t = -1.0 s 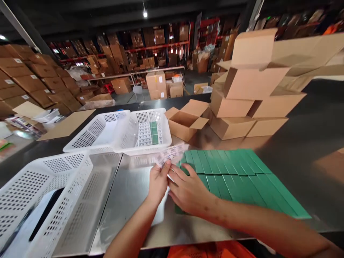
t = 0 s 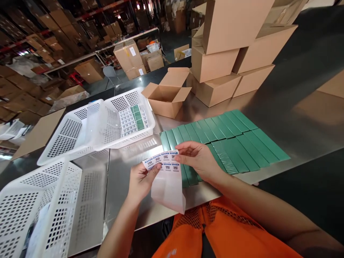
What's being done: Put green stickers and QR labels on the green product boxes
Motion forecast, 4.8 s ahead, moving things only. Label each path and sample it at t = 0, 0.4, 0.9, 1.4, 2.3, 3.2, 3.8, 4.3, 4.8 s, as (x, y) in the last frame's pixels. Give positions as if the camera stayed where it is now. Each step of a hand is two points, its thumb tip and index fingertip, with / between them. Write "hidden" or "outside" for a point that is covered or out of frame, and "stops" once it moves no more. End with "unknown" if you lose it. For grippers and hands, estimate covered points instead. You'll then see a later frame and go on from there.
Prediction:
white QR label backing sheet: (167, 179) (166, 180) (160, 181) (135, 171) (147, 172) (150, 176) (150, 175) (151, 175) (148, 176)
small QR label: hidden hidden hidden (171, 159) hidden (165, 166) stops
left hand: (160, 164)/(162, 162) (158, 165)/(160, 165) (156, 170)/(159, 168) (131, 161)/(130, 157) (144, 166)/(146, 163) (144, 163)/(149, 165) (144, 162)/(149, 163) (143, 164)/(149, 164) (140, 161)/(146, 168)
right hand: (173, 161)/(175, 150) (171, 154)/(171, 156) (171, 159)/(171, 156) (167, 155)/(172, 153) (159, 162)/(163, 153) (163, 139)/(166, 130) (157, 145)/(162, 135) (148, 159)/(146, 150) (152, 153)/(151, 156)

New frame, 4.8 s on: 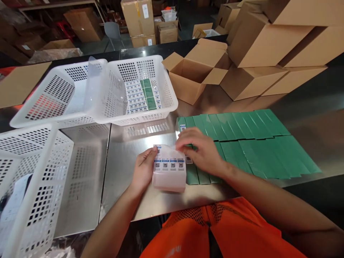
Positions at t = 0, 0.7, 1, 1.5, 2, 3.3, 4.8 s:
white QR label backing sheet: (170, 168) (170, 169) (171, 169) (169, 166) (167, 163) (172, 169) (179, 182)
left hand: (158, 147)/(162, 156) (159, 147)/(165, 154) (160, 148)/(165, 154) (156, 146)/(160, 150) (155, 144)/(156, 147) (160, 155)/(166, 161) (165, 165)/(159, 160)
right hand: (180, 140)/(178, 144) (192, 124)/(195, 113) (187, 128)/(192, 117) (177, 162)/(175, 151) (197, 149)/(197, 152) (166, 152)/(163, 149) (227, 160)/(224, 138)

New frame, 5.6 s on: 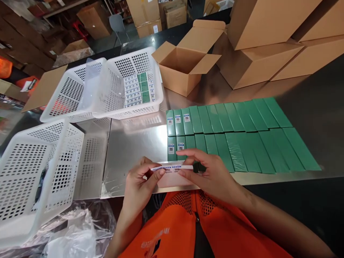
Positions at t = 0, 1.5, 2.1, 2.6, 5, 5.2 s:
white QR label backing sheet: (173, 174) (190, 188) (193, 190) (200, 188) hidden hidden
left hand: (163, 170)/(163, 171) (177, 170)/(173, 184) (179, 171)/(173, 186) (187, 170)/(177, 185) outside (101, 99)/(101, 98)
right hand: (181, 168)/(177, 161) (188, 171)/(190, 169) (200, 147)/(200, 128) (190, 164)/(191, 164) unknown

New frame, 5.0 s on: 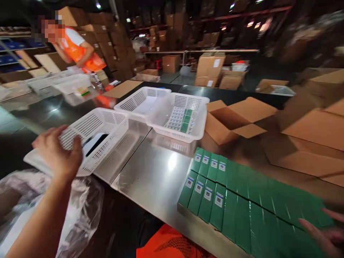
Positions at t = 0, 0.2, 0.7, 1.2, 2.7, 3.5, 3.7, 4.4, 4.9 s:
white QR label backing sheet: (176, 118) (176, 118) (183, 126) (194, 138) (172, 192) outside (190, 241) (160, 226) (166, 224)
left hand: (78, 136)/(68, 124) (162, 117)/(161, 116) unknown

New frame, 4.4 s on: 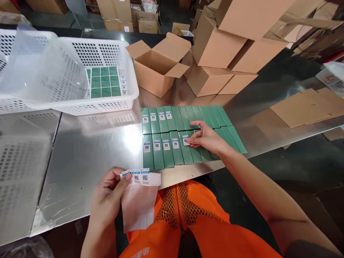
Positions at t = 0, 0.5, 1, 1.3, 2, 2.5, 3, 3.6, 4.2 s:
white QR label backing sheet: (140, 200) (144, 193) (165, 181) (165, 181) (168, 173) (165, 176) (168, 171) (165, 169) (165, 169)
left hand: (130, 173)/(127, 178) (135, 169)/(132, 173) (162, 156)/(158, 164) (161, 158)/(156, 164) (166, 150)/(161, 158) (164, 148)/(159, 155) (167, 142)/(161, 149) (161, 135)/(156, 150) (160, 138)/(156, 152)
right hand: (184, 141)/(189, 125) (182, 143)/(187, 132) (202, 145)/(203, 145) (195, 139)/(194, 124) (180, 151)/(179, 150) (176, 116)/(178, 102) (175, 117)/(179, 108) (185, 126)/(186, 129) (183, 115)/(187, 103)

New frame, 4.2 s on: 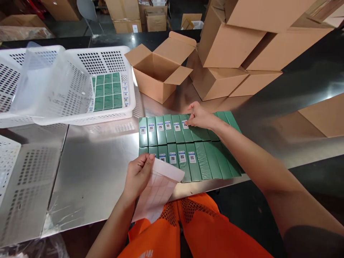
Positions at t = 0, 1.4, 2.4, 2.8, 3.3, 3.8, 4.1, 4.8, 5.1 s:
white QR label backing sheet: (157, 189) (186, 181) (182, 191) stops
left hand: (153, 154)/(151, 168) (178, 163)/(170, 156) (172, 174)/(168, 173) (172, 169)/(167, 170) (173, 169)/(168, 170) (173, 168)/(169, 170) stops
right hand: (184, 124)/(189, 111) (198, 162)/(195, 150) (200, 154)/(206, 138) (199, 158)/(200, 159) (192, 125)/(195, 111) (185, 162)/(185, 155) (193, 150)/(194, 151) (200, 123)/(206, 109) (179, 165)/(177, 157)

